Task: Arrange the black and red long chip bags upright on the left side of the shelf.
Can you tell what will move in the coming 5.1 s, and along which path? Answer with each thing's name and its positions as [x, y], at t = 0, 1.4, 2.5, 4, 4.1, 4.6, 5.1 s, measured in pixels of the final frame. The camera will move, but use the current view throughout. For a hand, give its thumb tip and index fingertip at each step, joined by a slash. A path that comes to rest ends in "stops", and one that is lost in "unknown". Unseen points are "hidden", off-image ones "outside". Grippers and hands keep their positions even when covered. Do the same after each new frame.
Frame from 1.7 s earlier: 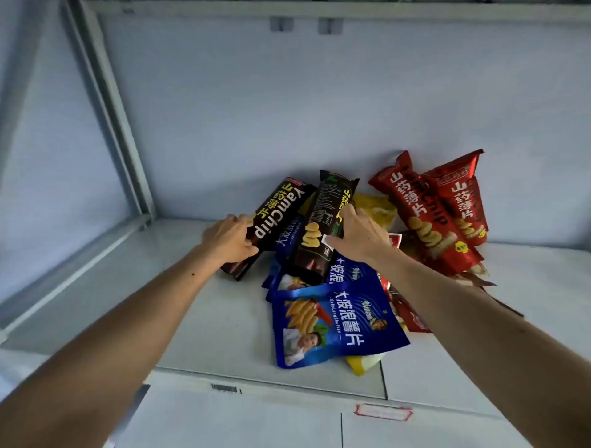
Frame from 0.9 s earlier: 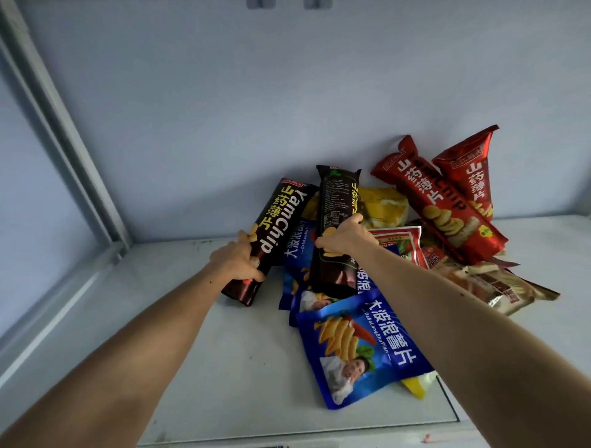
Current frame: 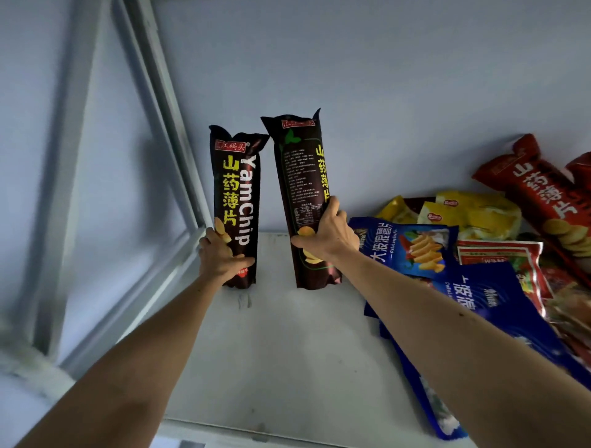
black long yam chip bag: [235, 208] [227, 198] [230, 211] stops
black long yam chip bag: [305, 201] [266, 208] [283, 228] stops
red long yam chip bag: [547, 199] [547, 199] [547, 199] [570, 212] [579, 205] [559, 145] [359, 190]
red long yam chip bag: [582, 171] [582, 171] [582, 171] [590, 190] outside outside [494, 171]
left hand: [253, 262]/[216, 234] [228, 227]/[211, 204] [522, 277]/[495, 263] outside/[567, 213] outside/[563, 201] outside/[542, 159] [423, 216]/[347, 195]
right hand: [294, 237]/[327, 204] [280, 283]/[291, 257] outside outside outside outside [504, 230]/[515, 179]

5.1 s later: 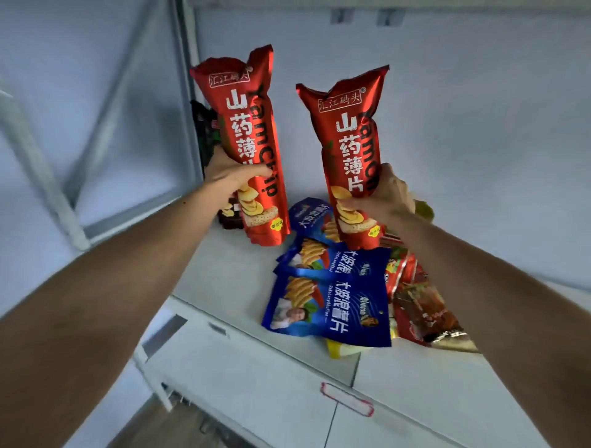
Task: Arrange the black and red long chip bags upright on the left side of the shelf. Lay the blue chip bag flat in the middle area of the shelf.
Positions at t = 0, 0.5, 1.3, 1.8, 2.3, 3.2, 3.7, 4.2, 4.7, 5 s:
red long yam chip bag: [246, 148] [154, 168] [144, 164] stops
red long yam chip bag: [349, 159] [215, 173] [192, 174] [179, 172] stops
blue chip bag: [314, 220] [314, 220] [314, 220] [314, 220] [314, 220] [320, 214] [313, 187] [304, 154] [231, 198] [197, 237]
blue chip bag: [331, 261] [331, 261] [331, 261] [331, 261] [331, 261] [331, 261] [338, 250] [336, 220] [303, 223] [275, 235]
left hand: [273, 170]/[243, 152] [176, 173]/[149, 160] [160, 190]/[151, 168] [139, 226]/[145, 209] [247, 237]/[238, 232] [319, 223]/[295, 207] [318, 202]/[295, 163] [298, 173]/[302, 147] [238, 221]/[232, 181] [208, 258]/[200, 220]
right hand: [339, 199]/[372, 171] [210, 207]/[241, 183] [186, 210]/[219, 193] [207, 242]/[222, 228] [307, 255]/[318, 242] [355, 267]/[368, 236] [367, 240]/[377, 234] [378, 181]/[376, 180] [327, 191]/[317, 168] [273, 193]/[275, 190]

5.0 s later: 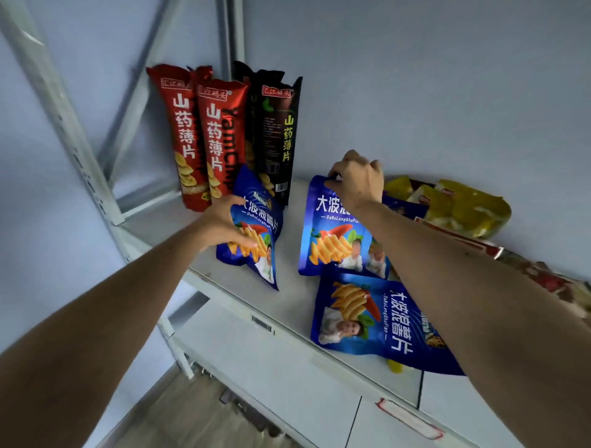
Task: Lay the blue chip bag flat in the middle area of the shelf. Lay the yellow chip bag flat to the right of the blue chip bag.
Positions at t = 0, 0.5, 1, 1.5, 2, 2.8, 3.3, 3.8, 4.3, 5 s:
blue chip bag: [252, 226] [252, 239] [254, 230] [271, 227] stops
blue chip bag: [340, 229] [311, 234] [305, 218] [305, 215] [314, 200] [314, 200] [314, 200] hidden hidden hidden
blue chip bag: [404, 208] [404, 208] [404, 208] [404, 208] [377, 226] [351, 164] [335, 190] stops
blue chip bag: [383, 321] [383, 321] [383, 321] [383, 321] [383, 321] [371, 241] [327, 247] [308, 225] stops
bunch of small red snack packets: [466, 240] [466, 240] [466, 240] [466, 240] [466, 240] [466, 240] [466, 240] [466, 240] [446, 261] [484, 265]
left hand: [254, 247]/[244, 203] [254, 260]/[251, 229] [248, 267]/[266, 229] [329, 241]/[328, 214] [375, 253]/[357, 206] [334, 166]/[337, 153] [339, 202]/[334, 201] [363, 192]/[353, 195] [413, 220]/[395, 203] [436, 219]/[415, 194]
right hand: [331, 177]/[333, 173] [313, 265]/[322, 229] [295, 233]/[312, 227] [378, 249]/[399, 232] [388, 307]/[387, 275] [382, 231]/[383, 229] [328, 257]/[343, 232] [348, 230]/[362, 222] [423, 264]/[460, 226] [493, 243]/[512, 244]

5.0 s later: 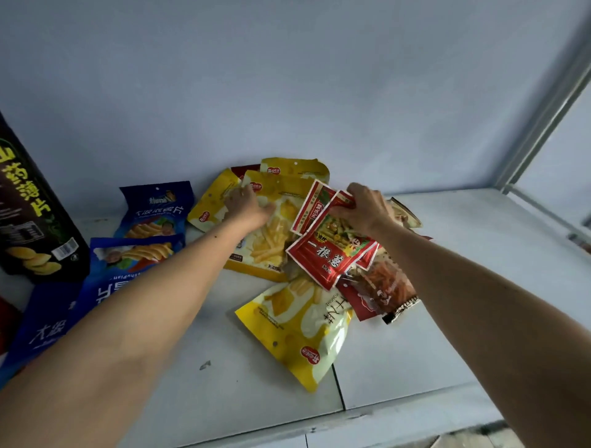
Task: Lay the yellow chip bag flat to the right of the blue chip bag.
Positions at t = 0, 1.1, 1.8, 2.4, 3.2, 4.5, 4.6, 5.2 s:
bunch of small red snack packets: [332, 238] [465, 227] [545, 235] [529, 225] [535, 215] stops
clear packet of orange spicy strips: [390, 286] [420, 324] [453, 240] [448, 223] [453, 210] [439, 202] stops
small red snack packet: [363, 213] [363, 213] [363, 213] [363, 213] [363, 213] [397, 203] [415, 199] [503, 220]
small red snack packet: hidden [324, 204] [324, 204] [324, 204] [324, 204] [387, 189] [414, 190] [489, 221]
left hand: [275, 202]/[245, 183] [401, 292]/[389, 264] [438, 207]/[454, 214] [480, 242]/[460, 218] [425, 215]/[412, 201] [377, 196]/[365, 193] [404, 198]/[393, 194] [480, 243]/[468, 238]
right hand: [329, 207]/[342, 200] [482, 211]/[479, 219] [568, 221]/[568, 229] [517, 221]/[531, 203] [453, 200]/[455, 196] [414, 212]/[416, 208] [432, 212]/[432, 205] [514, 238]/[517, 232]

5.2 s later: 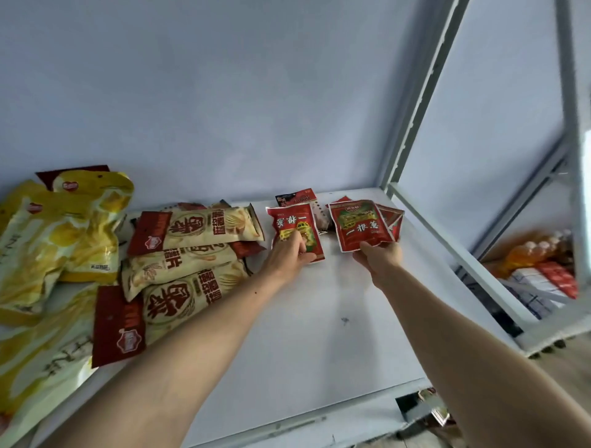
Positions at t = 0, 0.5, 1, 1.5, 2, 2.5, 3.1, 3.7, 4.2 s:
small red snack packet: [295, 233] [290, 239] [243, 233] stops
brown and red chip bag: [196, 228] [196, 228] [213, 224] [218, 225] [258, 213] [265, 218] [277, 219] stops
brown and red chip bag: [189, 261] [189, 261] [190, 258] [189, 258] [192, 255] [175, 258] stops
brown and red chip bag: [171, 305] [171, 305] [171, 305] [171, 305] [174, 306] [182, 316] stops
clear packet of orange spicy strips: [189, 207] [189, 207] [189, 207] [189, 207] [189, 207] [188, 216] [189, 215] [206, 213] [220, 212]
left hand: [315, 255]/[302, 249] [275, 236]/[266, 236] [188, 272]/[162, 241] [178, 272]/[171, 244] [180, 280]/[166, 253] [165, 236]/[154, 227] [175, 217]/[163, 222] [155, 230]/[149, 215] [67, 247]/[58, 219]
right hand: [359, 247]/[367, 239] [319, 223]/[322, 238] [225, 227]/[261, 224] [227, 224]/[248, 226] [270, 220]/[291, 220] [248, 216]/[267, 200] [186, 204]/[196, 209] [206, 195]/[200, 188] [221, 195]/[220, 185]

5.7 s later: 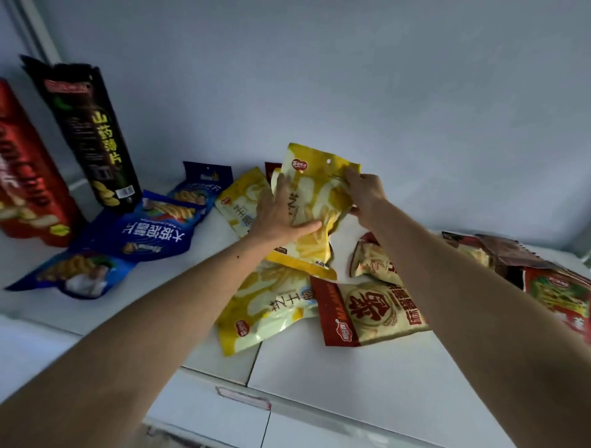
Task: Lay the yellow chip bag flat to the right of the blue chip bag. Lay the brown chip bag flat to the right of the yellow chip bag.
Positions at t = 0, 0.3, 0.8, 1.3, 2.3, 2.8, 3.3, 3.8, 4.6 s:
brown and red chip bag: [462, 249] [462, 249] [462, 249] [462, 249] [427, 247] [415, 248] [387, 273] [389, 272] [364, 254]
brown and red chip bag: [383, 260] [383, 260] [383, 260] [383, 260] [408, 267] [404, 272] [390, 311] stops
clear packet of orange spicy strips: hidden hidden hidden hidden hidden hidden [395, 235] [398, 231] [408, 213]
yellow chip bag: [309, 211] [251, 206] [230, 218] [196, 216] stops
yellow chip bag: hidden [290, 216] [278, 204] [247, 208] [257, 199] stops
left hand: [323, 224]/[281, 173] [254, 211]/[217, 171] [236, 200]/[212, 174] [263, 221]/[258, 197] [389, 267]/[382, 241] [387, 236]/[371, 238] [399, 236]/[380, 227] [395, 247]/[380, 231] [386, 225]/[397, 206]
right hand: [346, 169]/[341, 181] [291, 167]/[288, 184] [292, 199]/[302, 211] [304, 210]/[301, 222] [418, 260]/[420, 271] [417, 254]/[424, 246] [407, 279]/[402, 267] [400, 300]/[410, 266] [405, 230]/[451, 210]

